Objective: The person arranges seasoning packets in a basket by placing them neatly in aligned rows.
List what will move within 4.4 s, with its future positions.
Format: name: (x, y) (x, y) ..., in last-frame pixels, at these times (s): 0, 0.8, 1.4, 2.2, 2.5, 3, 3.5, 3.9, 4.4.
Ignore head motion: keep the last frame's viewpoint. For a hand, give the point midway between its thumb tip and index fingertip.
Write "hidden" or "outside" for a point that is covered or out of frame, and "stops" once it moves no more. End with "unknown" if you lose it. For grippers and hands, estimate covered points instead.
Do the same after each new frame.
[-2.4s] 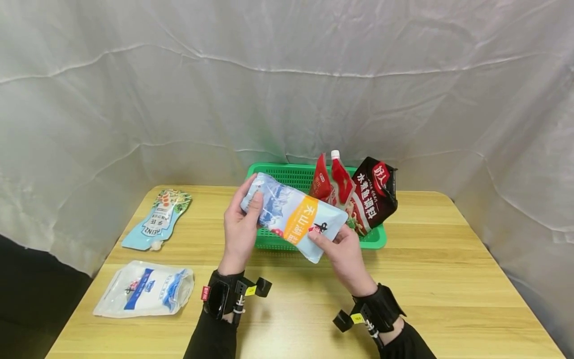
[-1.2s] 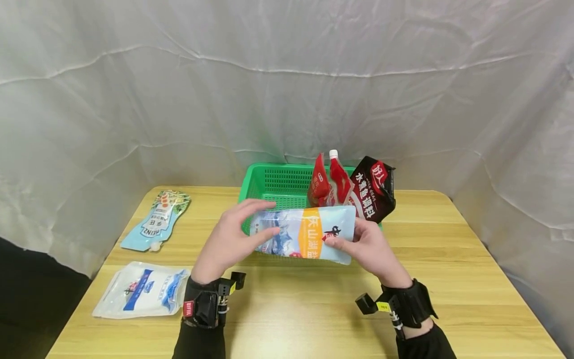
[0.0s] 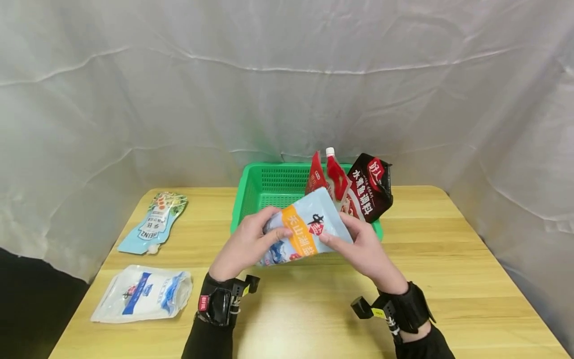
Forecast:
light blue salt pouch with orange band: (298, 233) (295, 220) (293, 189) (289, 182) (284, 182) (290, 185) (293, 192) stops
left hand: (293, 225) (288, 212) (259, 199) (263, 225) (263, 233) (261, 243) (259, 225) (257, 219) (256, 220)
right hand: (321, 228) (315, 219) (307, 184) (292, 165) (288, 167) (294, 169) (298, 180) (300, 178) (303, 180)

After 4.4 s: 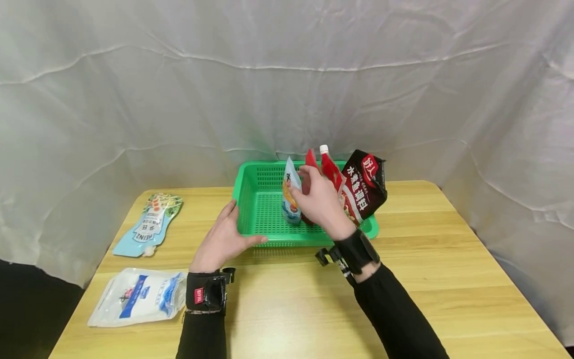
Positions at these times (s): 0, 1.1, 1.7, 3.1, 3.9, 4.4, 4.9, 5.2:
white salt pouch with blue band: (139, 298) (139, 298) (139, 298) (146, 298) (151, 293) (164, 269) (179, 234) (201, 219)
left hand: (252, 219) (254, 220) (231, 212) (161, 284) (170, 278) (178, 249) (181, 214) (201, 202)
right hand: (298, 177) (305, 238) stops

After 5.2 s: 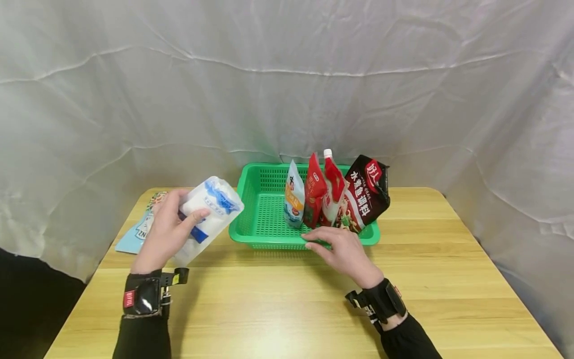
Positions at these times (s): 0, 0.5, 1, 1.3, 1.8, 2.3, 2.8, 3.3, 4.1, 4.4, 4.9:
white salt pouch with blue band: (203, 219) (252, 219) (264, 224) (266, 226) (270, 229) (274, 229) (280, 211) (290, 193) (282, 194) (280, 194) (275, 197)
left hand: (204, 202) (258, 205) (273, 211) (277, 212) (284, 219) (285, 217) (262, 197) (257, 194) (271, 200) (269, 200) (264, 202)
right hand: (306, 242) (305, 241) (314, 222) (310, 210) (300, 215) (303, 217) (315, 206) (332, 196) (324, 199) stops

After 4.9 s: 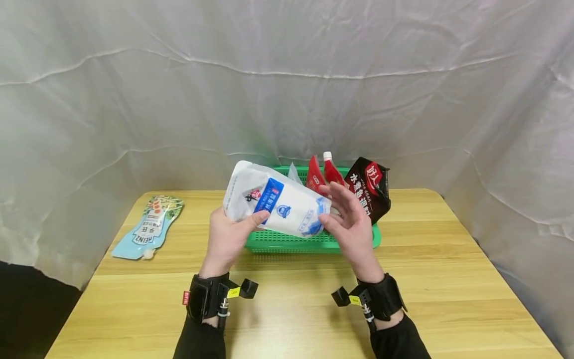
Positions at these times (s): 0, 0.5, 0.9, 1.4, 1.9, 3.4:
white salt pouch with blue band: (277, 202) (284, 217) (287, 225) (288, 225) (285, 222) (264, 195)
left hand: (265, 206) (274, 217) (279, 222) (279, 219) (279, 201) (267, 171)
right hand: (328, 201) (319, 212) (306, 228) (303, 232) (297, 233) (299, 244)

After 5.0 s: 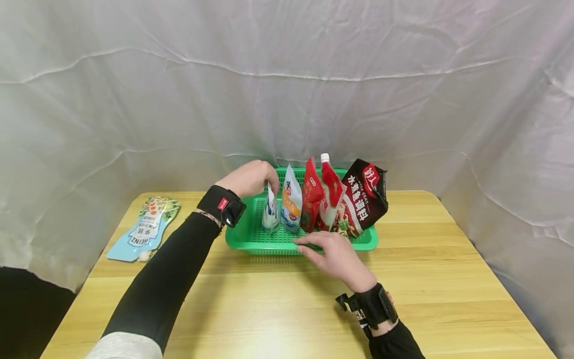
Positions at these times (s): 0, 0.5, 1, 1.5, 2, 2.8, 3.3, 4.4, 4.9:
light blue Heinz salad dressing pouch: (145, 227) (145, 227) (145, 227) (145, 227) (145, 227) (151, 225) (156, 227) (177, 208) (209, 212)
left hand: (271, 187) (277, 180) (250, 162) (182, 168) (150, 188) (148, 220) (155, 216) (175, 187) (211, 185)

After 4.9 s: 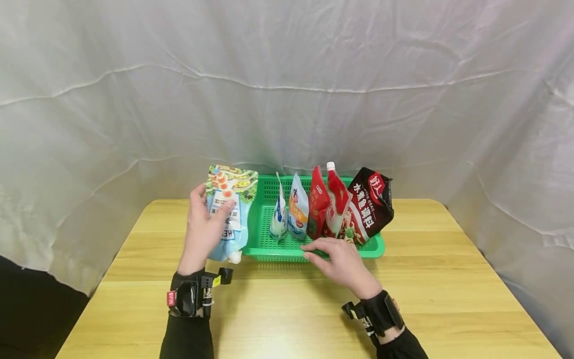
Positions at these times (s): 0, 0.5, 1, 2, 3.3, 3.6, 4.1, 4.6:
light blue Heinz salad dressing pouch: (228, 212) (264, 221) (276, 224) (297, 243) (310, 214) (304, 217) (296, 221) (295, 243)
left hand: (221, 191) (258, 201) (273, 204) (310, 231) (279, 202) (284, 211) (278, 212) (288, 232)
right hand: (304, 253) (305, 252) (316, 227) (323, 225) (351, 212) (345, 215) (333, 219) (317, 241)

